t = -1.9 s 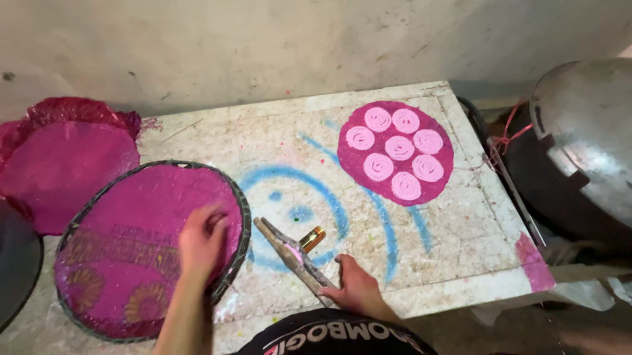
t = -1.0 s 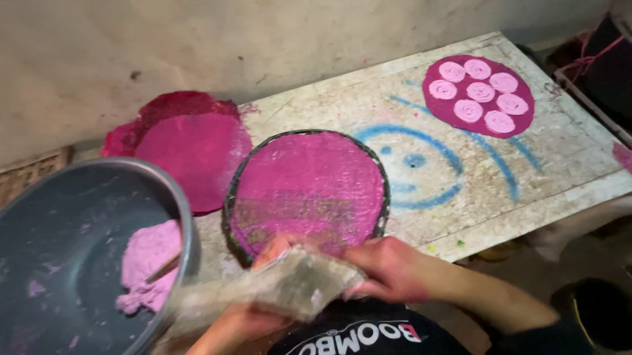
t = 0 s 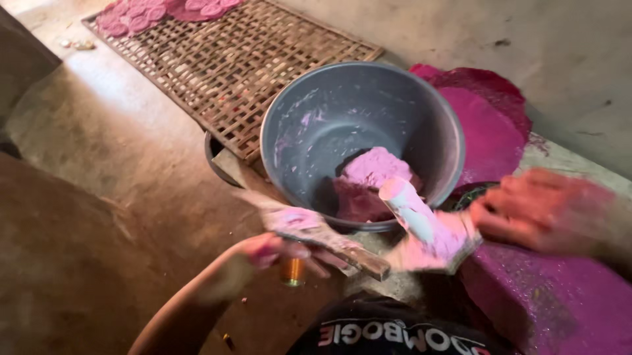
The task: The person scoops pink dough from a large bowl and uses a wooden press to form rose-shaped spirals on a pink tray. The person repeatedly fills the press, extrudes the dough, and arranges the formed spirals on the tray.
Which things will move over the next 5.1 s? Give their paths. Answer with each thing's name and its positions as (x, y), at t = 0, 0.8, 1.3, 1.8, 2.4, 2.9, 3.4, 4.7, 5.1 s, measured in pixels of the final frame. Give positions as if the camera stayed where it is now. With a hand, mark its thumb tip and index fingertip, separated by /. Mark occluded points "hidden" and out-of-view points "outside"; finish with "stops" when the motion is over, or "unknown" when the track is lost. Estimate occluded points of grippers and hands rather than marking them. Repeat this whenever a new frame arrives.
wooden dough press: (341, 237) (291, 155) (291, 155) (351, 170) (353, 164) (352, 164) (319, 135) (420, 202) (424, 232)
wooden scooping stick: hidden hidden (375, 202) (403, 159) (378, 168) (369, 171) (370, 172) hidden (359, 181)
left hand: (305, 239)/(320, 221) (308, 164)/(288, 141) (306, 164)/(287, 139) (351, 188)/(342, 157) (358, 179)/(347, 141) (357, 183)/(351, 144) (327, 139)/(311, 120) (399, 229)/(408, 199) (432, 257)/(452, 231)
right hand: (504, 218)/(471, 209) (374, 185)/(377, 187) (394, 214)/(376, 207) (435, 166)/(412, 157) (403, 181)/(394, 169) (397, 190)/(388, 177) (375, 182)/(366, 159) (478, 188)/(500, 117) (457, 256)/(458, 225)

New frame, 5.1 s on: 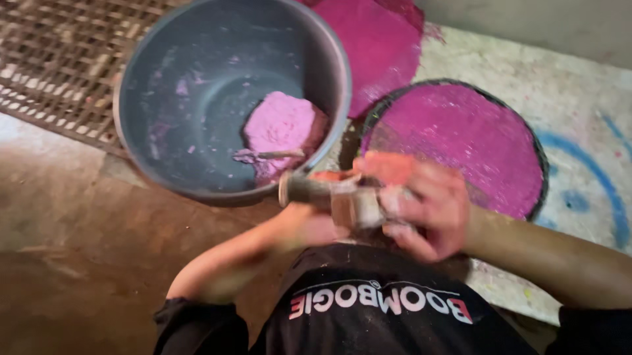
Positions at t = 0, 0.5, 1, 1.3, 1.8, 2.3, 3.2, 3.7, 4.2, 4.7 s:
wooden dough press: (348, 202) (514, 171) outside outside outside (545, 172) (452, 163) (457, 158) (469, 170) (441, 161)
round magenta cloth liner: (456, 153) (456, 153) (466, 156) (506, 143) (472, 144) (477, 141) stops
left hand: (366, 221)/(379, 186) (416, 184)/(427, 141) (397, 207)/(403, 204) (434, 184)/(420, 176) (368, 110)/(364, 96) (415, 117)/(395, 88) (354, 115)/(377, 120) (354, 107)/(380, 114) (357, 116)/(388, 123) (329, 109)/(361, 116)
right hand: (388, 221)/(376, 194) (580, 223)/(520, 216) outside/(570, 208) outside/(608, 211) outside (593, 229)/(537, 209) (501, 177)/(491, 201) (514, 174)/(508, 194) (528, 183)/(534, 219) (492, 180)/(481, 203)

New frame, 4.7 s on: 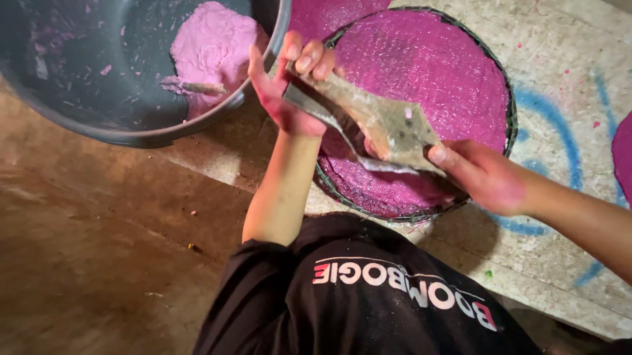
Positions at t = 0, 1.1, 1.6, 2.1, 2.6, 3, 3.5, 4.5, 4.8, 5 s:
wooden dough press: (383, 126) (377, 145) (443, 115) (397, 106) (407, 87) (447, 110) (474, 131) (494, 146) (495, 149) (489, 147)
left hand: (252, 48)/(290, 62) (243, 68)/(283, 81) (327, 28)/(366, 41) (289, 23)/(338, 22) (352, 125)/(362, 112) (337, 155)/(342, 141) (331, 167)/(341, 148) (347, 183)/(358, 157) (346, 180)/(357, 156) (339, 165)/(349, 144)
right hand: (434, 151)/(422, 173) (426, 161)/(420, 193) (491, 139)/(488, 176) (438, 130)/(433, 152) (447, 121)/(433, 137) (498, 150)/(448, 159) (510, 179)/(461, 178) (529, 198)/(479, 189) (532, 199)/(479, 188) (527, 197)/(479, 188)

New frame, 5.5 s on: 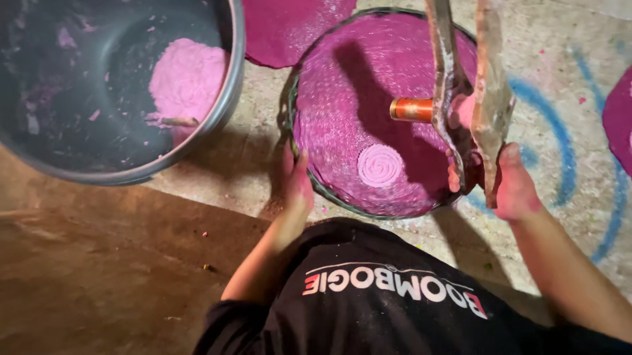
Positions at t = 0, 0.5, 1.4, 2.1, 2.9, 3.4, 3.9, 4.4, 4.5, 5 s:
wooden dough press: (469, 110) (392, 129) (388, 114) (401, 110) (401, 111) (356, 102) (394, 109) (382, 66) (371, 84) (375, 141)
round magenta cloth liner: (393, 113) (421, 111) stops
left hand: (305, 151)/(294, 133) (277, 62)/(321, 57) (281, 66)/(309, 79) (292, 58)/(320, 72) (295, 61)/(323, 73) (239, 50)/(272, 64) (283, 44)/(313, 61) outside/(287, 12) (228, 8)/(274, 27) (259, 75)/(291, 91)
right hand: (518, 145)/(459, 149) (441, 136)/(435, 181) (430, 130)/(431, 143) (446, 122)/(447, 139) (447, 125)/(453, 150) (398, 115)/(396, 119) (441, 123)/(450, 155) (432, 88)/(436, 114) (423, 102)/(425, 124) (423, 157)/(413, 162)

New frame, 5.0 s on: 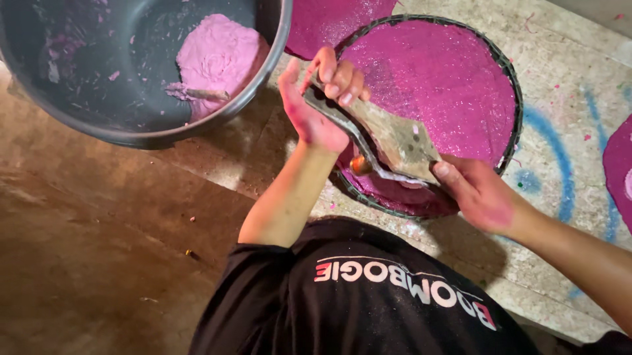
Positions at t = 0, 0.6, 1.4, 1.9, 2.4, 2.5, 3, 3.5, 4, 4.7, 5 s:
wooden dough press: (395, 143) (413, 154) (443, 115) (405, 89) (470, 111) (471, 104) (422, 90) (417, 84) (503, 131) (552, 180) (536, 168)
left hand: (292, 58)/(322, 80) (337, 68)/(360, 89) (369, 40)/(387, 58) (323, 3)/(351, 25) (374, 5)/(411, 26) (386, 3)/(413, 28) (359, 17)/(383, 27) (359, 123)/(356, 100) (347, 143)/(357, 133) (361, 157)/(375, 139) (439, 183)/(472, 134)
right hand: (438, 165)/(424, 169) (451, 177)/(441, 193) (477, 137)/(470, 147) (438, 112)/(435, 120) (514, 139)/(504, 170) (517, 134)/(508, 163) (461, 118)/(458, 139) (452, 115)/(444, 135) (528, 176)/(484, 171) (570, 233)/(512, 213) (546, 240)/(521, 218)

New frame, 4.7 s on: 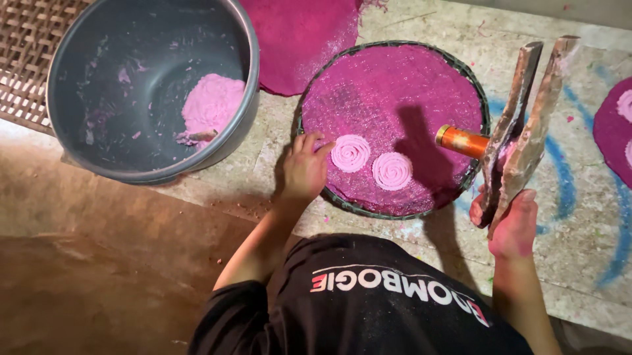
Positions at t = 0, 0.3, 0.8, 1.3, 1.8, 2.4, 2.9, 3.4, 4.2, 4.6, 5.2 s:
wooden dough press: (512, 148) (464, 136) (282, 334) (35, 203) (36, 148) (42, 145) (69, 140) (81, 147) (45, 137) (81, 133) (3, 122)
wooden scooping stick: (199, 137) (199, 137) (199, 137) hidden hidden hidden (167, 127) (117, 143) (81, 107) (88, 131) (74, 116)
left hand: (324, 162)/(332, 143) (370, 166)/(376, 116) (274, 309)/(293, 296) (25, 258)/(81, 236) (45, 158)/(31, 129) (66, 148)/(33, 117) (103, 162)/(47, 109) (98, 169)/(86, 127) (58, 150)/(59, 118) (44, 125)/(70, 110) outside
right hand: (537, 197)/(486, 190) (486, 203)/(473, 189) outside/(328, 299) (159, 135)/(140, 139) (192, 154)/(181, 142) (209, 170)/(213, 170) (157, 132)/(162, 138) (92, 173)/(76, 158) (76, 122)/(48, 102) (87, 149)/(70, 137) (92, 143)/(62, 114)

